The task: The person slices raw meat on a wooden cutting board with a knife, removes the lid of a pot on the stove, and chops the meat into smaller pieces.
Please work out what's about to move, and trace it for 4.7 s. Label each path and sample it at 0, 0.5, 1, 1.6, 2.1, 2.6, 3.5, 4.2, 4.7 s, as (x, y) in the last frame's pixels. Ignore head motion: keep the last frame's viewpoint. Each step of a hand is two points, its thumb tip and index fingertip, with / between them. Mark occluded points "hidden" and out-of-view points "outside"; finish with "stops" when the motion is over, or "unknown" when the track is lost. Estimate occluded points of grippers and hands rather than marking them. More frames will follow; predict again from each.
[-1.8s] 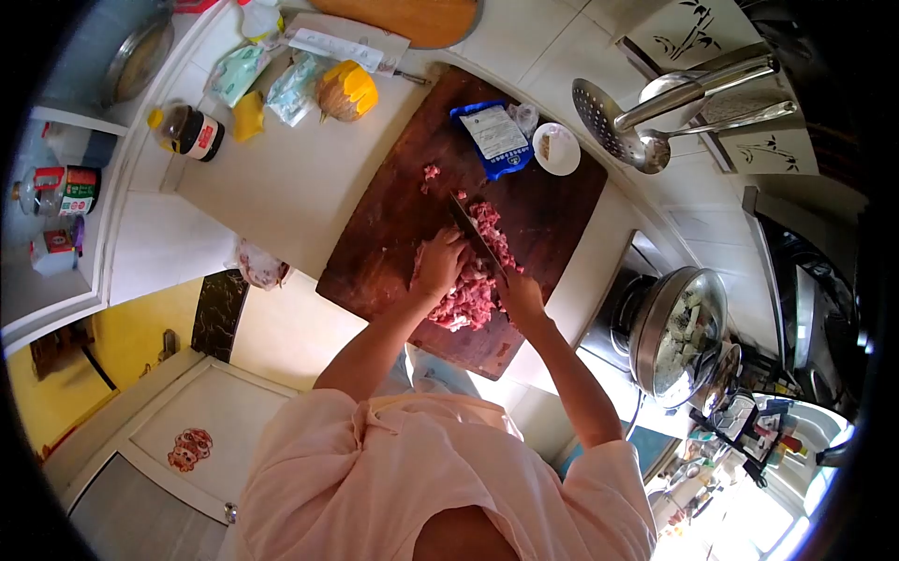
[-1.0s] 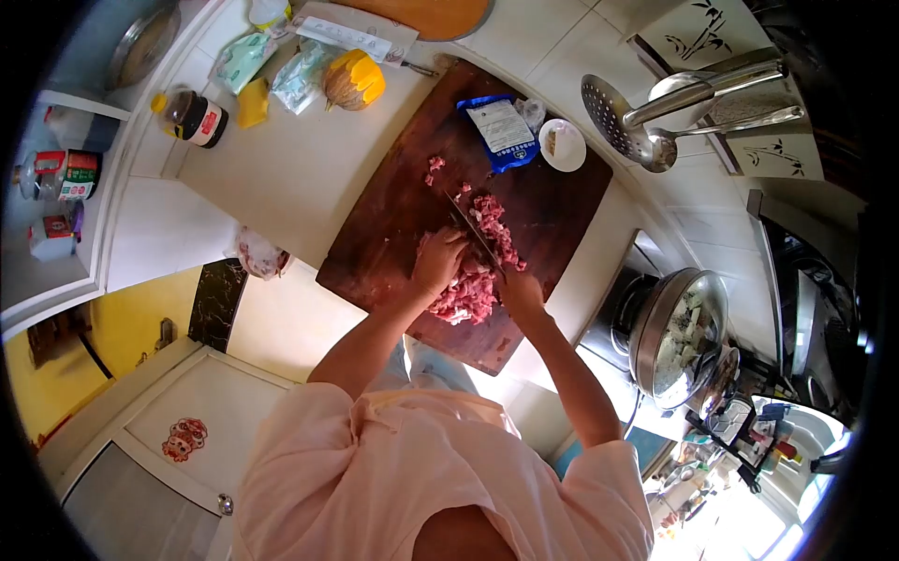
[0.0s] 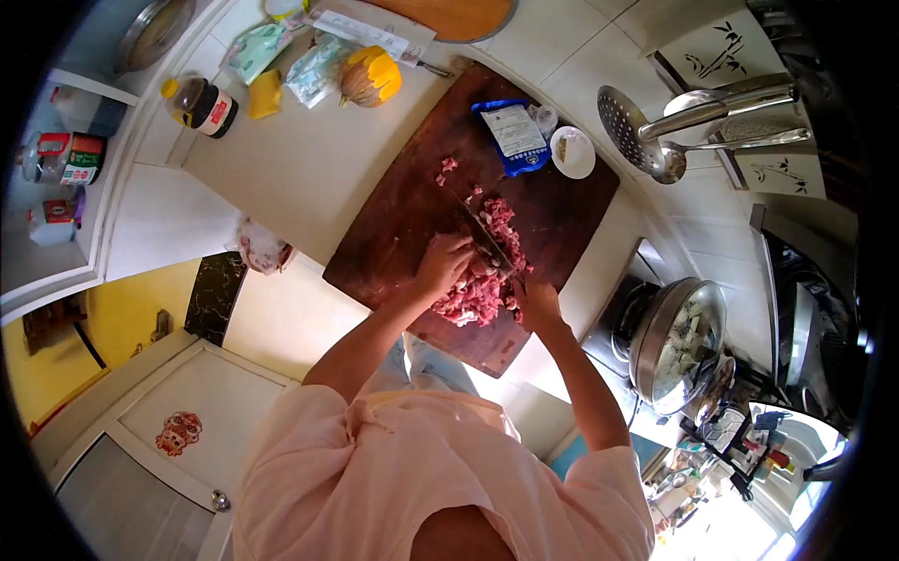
steel cleaver with black handle: (490, 243) (464, 198) (479, 239) (525, 241) (505, 248) (463, 246) (442, 247) (437, 240) (437, 228)
left hand: (468, 255)/(472, 245) (471, 245)/(472, 238) (467, 254)/(470, 247) (473, 231)/(475, 211) (444, 236)/(453, 222) (441, 216)/(448, 210) (437, 215)/(447, 205) (431, 212)/(439, 206) (426, 212)/(435, 205)
right hand: (511, 279)/(519, 278) (484, 235)/(493, 237) (502, 273)/(508, 270) (527, 281)/(532, 273) (486, 285)/(489, 285) (435, 282)/(437, 286) (411, 289)/(435, 278) (416, 279)/(432, 271) (417, 273)/(426, 269)

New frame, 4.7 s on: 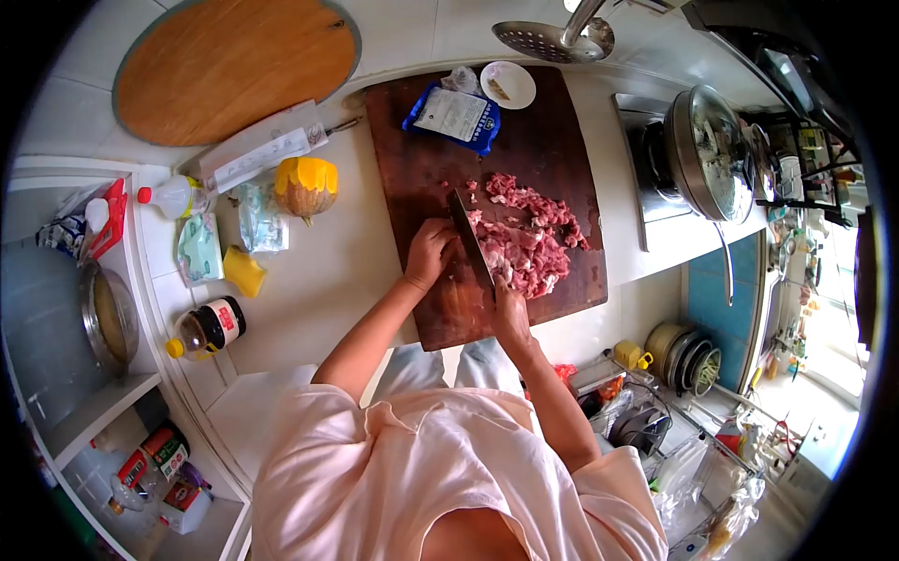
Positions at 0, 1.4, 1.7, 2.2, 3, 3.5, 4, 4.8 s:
steel cleaver with black handle: (472, 245) (566, 242) (556, 228) (548, 229) (525, 228) (528, 228) (519, 237) (471, 226)
left hand: (453, 241)/(455, 232) (544, 264)/(544, 252) (551, 255)/(548, 245) (546, 246)/(540, 239) (538, 249)/(530, 238) (535, 250)/(531, 241) (508, 258)/(502, 250) (513, 255)/(507, 251)
right hand: (490, 292)/(493, 282) (602, 276)/(606, 274) (594, 255)/(595, 254) (586, 248)/(588, 243) (570, 240)/(572, 233) (571, 238)/(566, 230) (563, 240)/(565, 232) (509, 240)/(506, 223)

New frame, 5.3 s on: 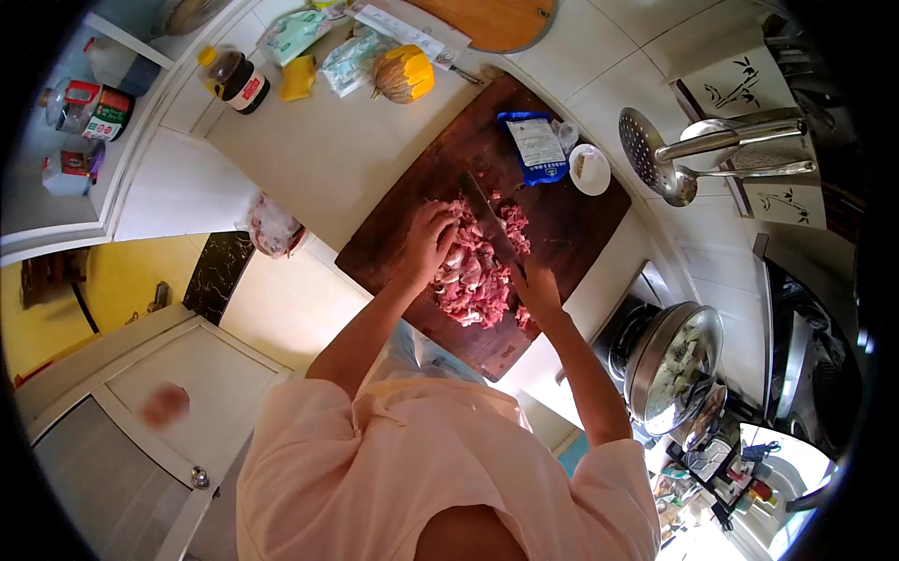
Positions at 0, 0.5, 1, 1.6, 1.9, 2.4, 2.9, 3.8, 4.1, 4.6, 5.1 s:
steel cleaver with black handle: (492, 227) (484, 239) (473, 224) (484, 235) (452, 202) (472, 211) (486, 224) (460, 196) (479, 230) (469, 216) (461, 212)
left hand: (455, 227)/(453, 221) (466, 246)/(465, 237) (465, 243)/(464, 236) (465, 244)/(465, 237) (463, 243)/(465, 237) (461, 238)/(461, 223) (468, 235)/(460, 220) (466, 231)/(463, 225) (458, 233)/(458, 226) stops
right hand: (511, 267)/(518, 263) (504, 277)/(514, 274) (495, 259)/(503, 254) (503, 272)/(513, 265) (475, 241)/(480, 229) (493, 250)/(497, 240) (504, 259)/(511, 258) (476, 232)/(488, 224) (496, 267)/(505, 262) (486, 252)/(494, 246) (475, 249)/(485, 241)

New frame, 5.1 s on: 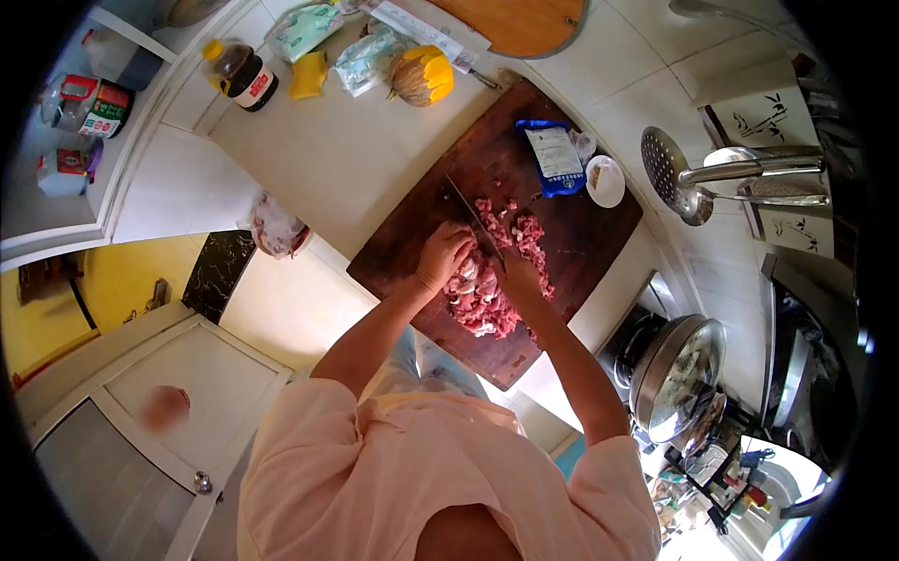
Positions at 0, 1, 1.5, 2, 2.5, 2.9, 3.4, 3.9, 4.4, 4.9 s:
steel cleaver with black handle: (478, 222) (455, 208) (466, 218) (482, 241) (453, 218) (476, 248) (502, 241) (499, 269) (448, 239) (489, 262)
pile of raw red meat: (485, 283) (485, 285) (484, 284) (485, 283) (486, 286) (488, 285) (496, 288) stops
left hand: (472, 244)/(471, 237) (467, 248)/(468, 243) (461, 237)/(460, 229) (465, 256)/(467, 246) (461, 254)/(465, 244) (460, 260)/(463, 249) (476, 283)/(481, 270) (492, 288)/(493, 277) (484, 286)/(484, 275) (478, 283)/(477, 273)
right hand: (491, 260)/(501, 252) (481, 249)/(488, 242) (487, 254)/(496, 249) (505, 276)/(513, 270) (483, 252)/(489, 247) (505, 279)/(510, 269) (522, 273)/(531, 271) (529, 306)/(539, 305) (481, 265)/(488, 261) (524, 289)/(534, 283)

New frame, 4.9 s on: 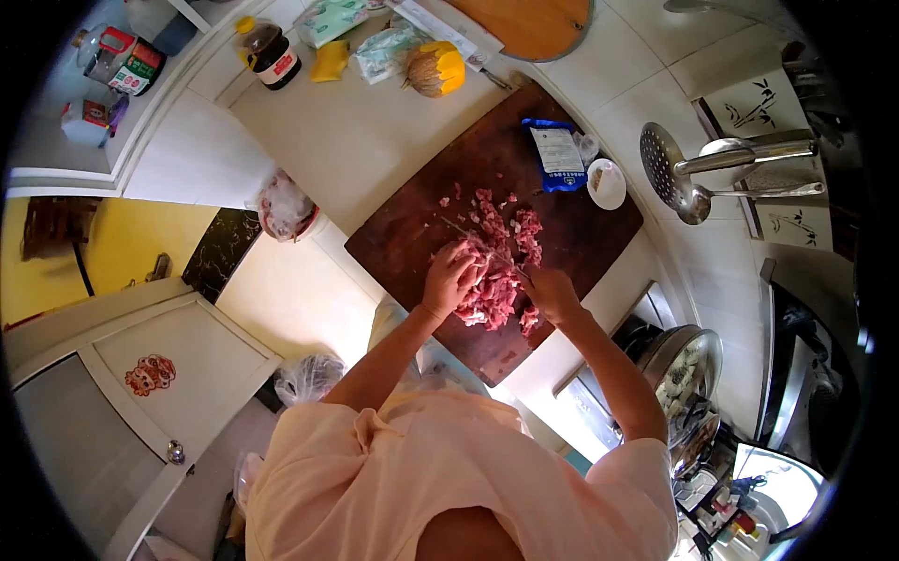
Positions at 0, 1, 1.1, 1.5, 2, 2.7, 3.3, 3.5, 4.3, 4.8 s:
steel cleaver with black handle: (485, 248) (491, 253) (468, 231) (465, 222) (472, 229) (486, 246) (440, 224) (480, 249) (468, 243) (456, 245)
left hand: (472, 267)/(472, 257) (498, 284)/(500, 276) (496, 288)/(500, 278) (480, 258)/(482, 249) (477, 258)/(479, 247) (461, 263)/(461, 255) (466, 265)/(467, 256) (459, 269)/(462, 259) (460, 277)/(463, 264) (467, 280)/(472, 268)
right hand: (518, 278)/(529, 274) (514, 286)/(522, 287) (494, 264)/(502, 265) (496, 258)/(504, 252) (499, 261)/(505, 260) (519, 280)/(528, 281) (471, 251)/(480, 248) (510, 270)/(519, 268) (499, 267)/(506, 264) (486, 271)/(490, 267)

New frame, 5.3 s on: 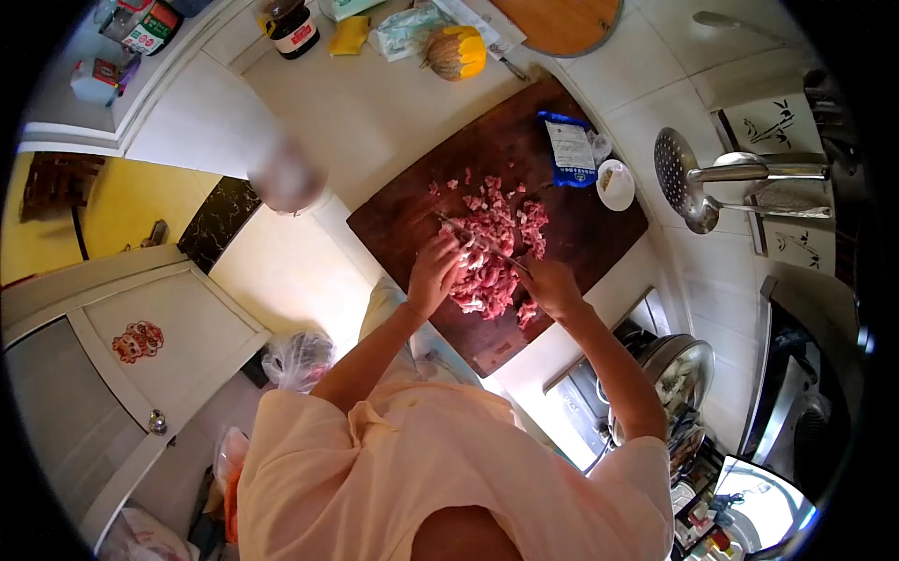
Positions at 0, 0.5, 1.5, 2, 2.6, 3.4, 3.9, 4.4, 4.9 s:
steel cleaver with black handle: (483, 243) (436, 220) (435, 220) (536, 267) (531, 263) (509, 260) stops
pile of raw red meat: (489, 262) (488, 261) (489, 258) (488, 244) (492, 246) (502, 260) stops
glass pot lid with black knob: (687, 450) (687, 450) (687, 450) (687, 450) (687, 450) (687, 450) (683, 462) (682, 463) (674, 500)
left hand: (459, 262)/(460, 251) (455, 252)/(456, 242) (468, 271)/(470, 261) (500, 297)/(511, 285) (474, 310)/(488, 301) (491, 258)/(496, 254) (544, 306)/(546, 292) (526, 397)/(526, 383) (520, 408)/(520, 393)
right hand: (514, 269)/(527, 270) (467, 243)/(478, 243) (470, 246)/(479, 245) (537, 313)/(544, 313) (517, 307)/(535, 305) (565, 434)/(582, 430) (681, 484)/(686, 485) (704, 478)/(707, 476) (688, 509)/(688, 510)

